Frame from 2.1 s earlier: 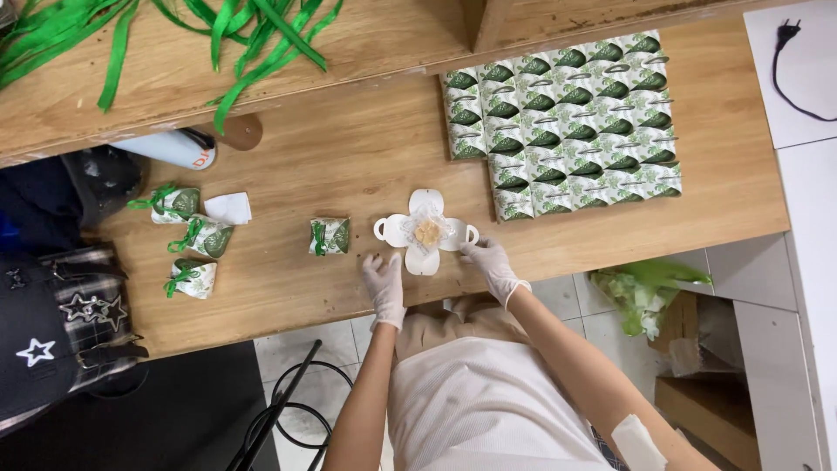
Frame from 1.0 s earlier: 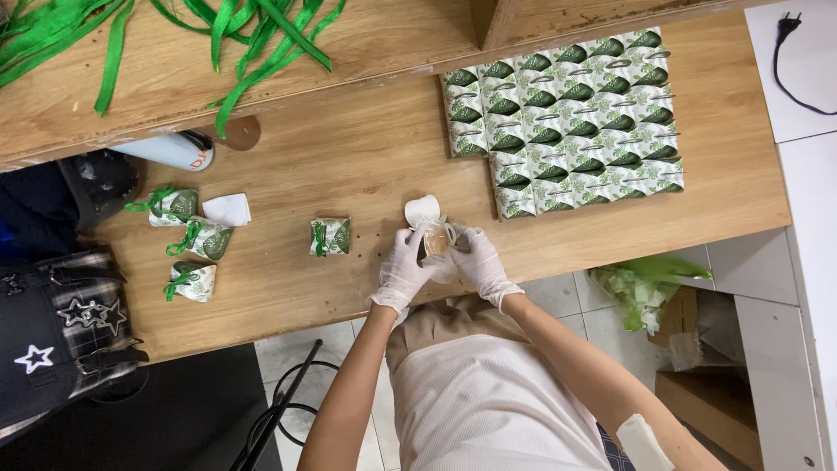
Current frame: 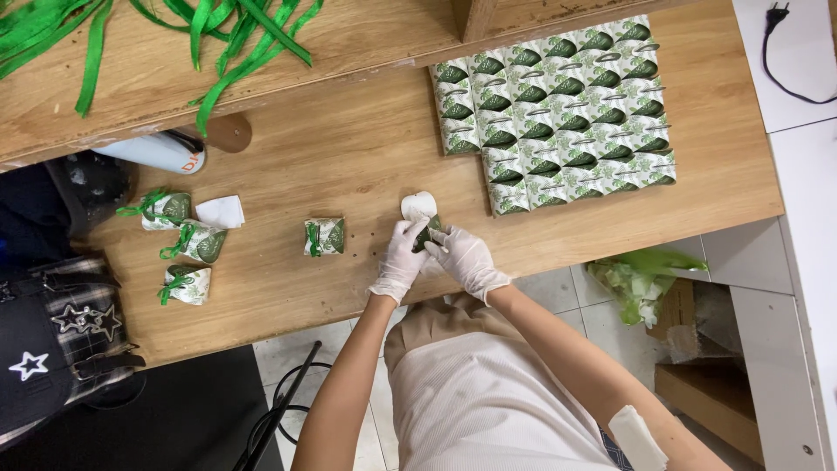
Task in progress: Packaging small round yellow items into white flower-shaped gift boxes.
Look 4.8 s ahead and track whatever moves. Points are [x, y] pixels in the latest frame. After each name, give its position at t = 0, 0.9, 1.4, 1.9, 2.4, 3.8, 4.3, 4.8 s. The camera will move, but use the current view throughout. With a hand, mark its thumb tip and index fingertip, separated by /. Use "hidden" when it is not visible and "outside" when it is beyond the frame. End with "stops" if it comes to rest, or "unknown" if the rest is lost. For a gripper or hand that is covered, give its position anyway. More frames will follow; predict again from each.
green leaf-patterned folding gift box: [424, 229] [424, 242] [422, 248] [426, 245] [431, 244] [424, 254] [426, 241] [430, 240]
left hand: [433, 248]/[427, 218] [421, 252]/[417, 251] [407, 264]/[388, 241] [420, 272]/[413, 235] [426, 264]/[426, 229] [384, 264]/[384, 262] [413, 254]/[405, 231] [425, 253]/[416, 228]
right hand: [429, 245]/[432, 233] [448, 263]/[441, 235] [436, 253]/[422, 240] [432, 253]/[422, 240] [441, 244]/[449, 234] [435, 252]/[432, 243] [437, 248]/[438, 237] [443, 245]/[448, 243]

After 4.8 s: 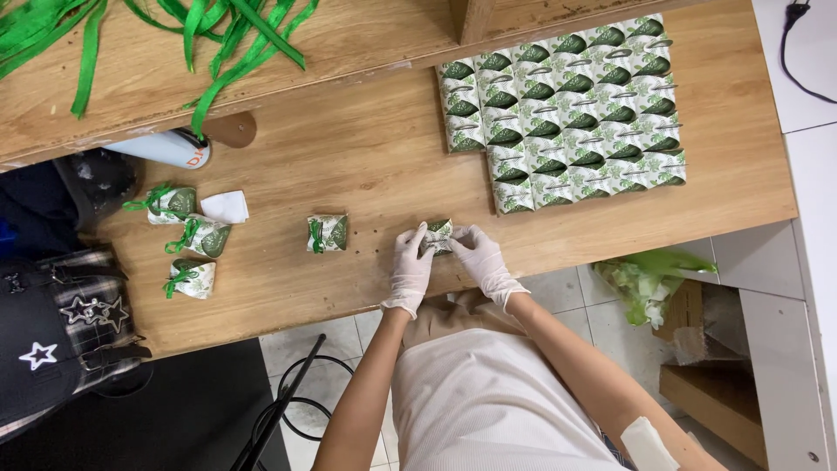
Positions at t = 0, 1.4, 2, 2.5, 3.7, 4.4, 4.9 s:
green leaf-patterned folding gift box: [437, 235] [462, 177] [467, 177] [460, 186] hidden hidden [450, 223]
white flower-shaped box blank: hidden hidden hidden hidden outside [422, 258] [430, 236]
left hand: [432, 249]/[423, 224] [417, 275]/[393, 253] [408, 282]/[383, 262] [401, 295]/[370, 280] [256, 330]/[239, 305] [313, 334]/[305, 310] [324, 337]/[310, 318]
right hand: [450, 241]/[455, 239] [469, 180]/[461, 161] [474, 187]/[472, 164] [465, 193]/[459, 162] outside [411, 309]/[403, 310] [439, 293]/[432, 241]

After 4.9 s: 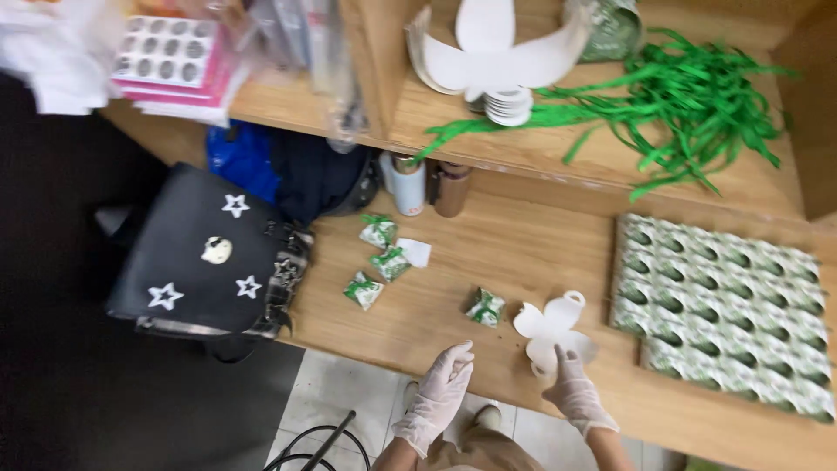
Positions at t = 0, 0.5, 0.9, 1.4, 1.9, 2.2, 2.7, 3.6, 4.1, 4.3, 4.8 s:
small clear printed plastic bag: hidden hidden hidden hidden [193, 105] [193, 96] [196, 100] [153, 151] [269, 218] [376, 269] [551, 309]
left hand: [468, 368]/[467, 345] [291, 257]/[289, 236] [188, 120]/[196, 100] [191, 104]/[204, 92] [199, 92]/[201, 105] [196, 84]/[203, 99] [196, 92]/[204, 100] [118, 179]/[144, 140] [276, 244]/[300, 231] [367, 275]/[396, 277] [519, 327]/[525, 298]
right hand: [545, 386]/[559, 336] [345, 248]/[331, 225] [204, 95]/[176, 62] [214, 91]/[182, 53] [198, 98]/[163, 53] [192, 96]/[163, 49] [195, 97]/[168, 51] [219, 97]/[190, 67] [318, 234]/[260, 178] [390, 270]/[382, 190] [583, 304]/[583, 276]

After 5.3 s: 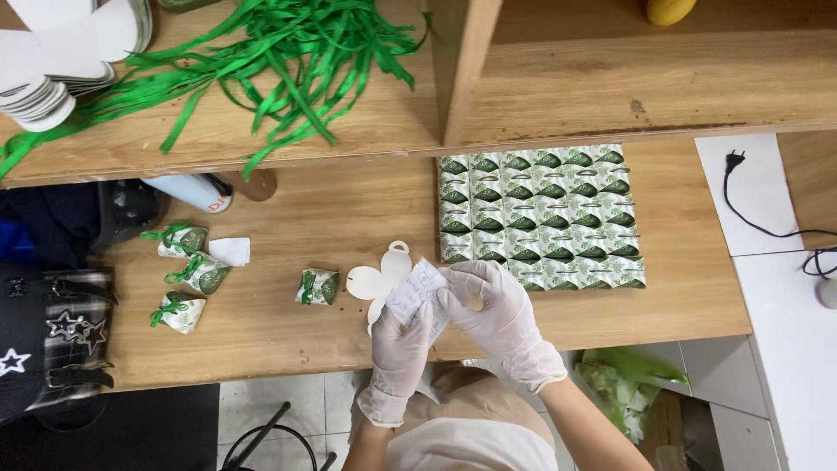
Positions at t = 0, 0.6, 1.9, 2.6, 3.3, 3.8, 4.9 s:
small clear printed plastic bag: [417, 290] [503, 303] [533, 271] [572, 286] [577, 309] [566, 307] [559, 303]
left hand: [428, 306]/[424, 282] [489, 298]/[486, 293] [536, 269]/[520, 222] [558, 274]/[531, 229] [557, 288]/[557, 243] [546, 312]/[545, 263] [552, 257]/[550, 285]
right hand: [442, 295]/[445, 275] [526, 272]/[526, 262] [551, 287]/[555, 272] [577, 306]/[589, 288] [592, 314]/[599, 312] [586, 309]/[592, 312] [584, 303]/[588, 303]

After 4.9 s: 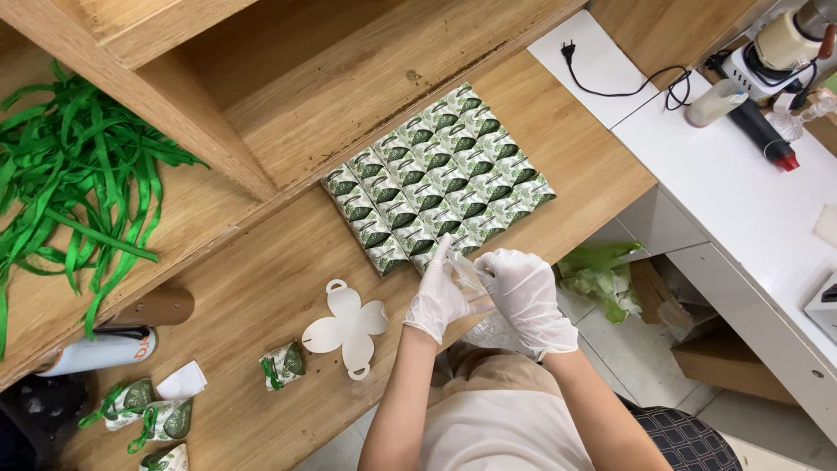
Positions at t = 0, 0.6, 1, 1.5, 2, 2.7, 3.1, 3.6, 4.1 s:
small clear printed plastic bag: [468, 276] [460, 272] [424, 260] [390, 256] [398, 245] [399, 254] [414, 253] [478, 246] [458, 243]
yellow tulip-shaped item: outside outside outside [404, 144] [415, 276] [407, 260] [413, 258] [482, 247] [459, 240]
left hand: [444, 236]/[464, 257] [436, 243]/[455, 253] [388, 248]/[412, 254] [352, 255]/[379, 254] [357, 241]/[386, 235] [368, 246]/[377, 229] [392, 242]/[415, 237] [467, 248]/[483, 242] [444, 245]/[459, 238]
right hand: [481, 269]/[484, 269] [468, 262]/[477, 247] [445, 179]/[442, 154] outside [416, 285]/[415, 256] [409, 280]/[420, 262] [423, 293]/[427, 277] [484, 304]/[492, 270] [480, 303]/[483, 266]

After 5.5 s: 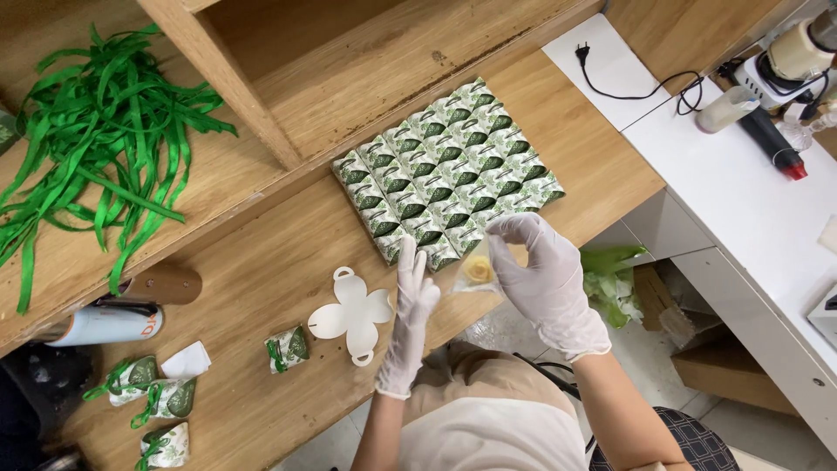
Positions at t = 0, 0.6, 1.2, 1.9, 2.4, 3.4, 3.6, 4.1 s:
small clear printed plastic bag: [477, 268] [494, 296] [454, 273] [451, 287] [430, 277] [387, 300] [367, 305] [368, 315]
yellow tulip-shaped item: [479, 270] hidden hidden hidden hidden [396, 296] [376, 298] [375, 311]
left hand: [443, 289]/[410, 239] [468, 285]/[482, 258] [423, 268]/[437, 264] [424, 271]/[434, 259] [405, 280]/[405, 267] [367, 323]/[371, 312] [349, 328]/[354, 318] [360, 328]/[366, 321]
right hand: [492, 239]/[494, 229] [514, 244]/[506, 233] [479, 250]/[475, 228] [486, 247]/[474, 252] [457, 260]/[446, 250] [407, 298]/[398, 263] [386, 282]/[381, 281] [368, 293]/[380, 300]

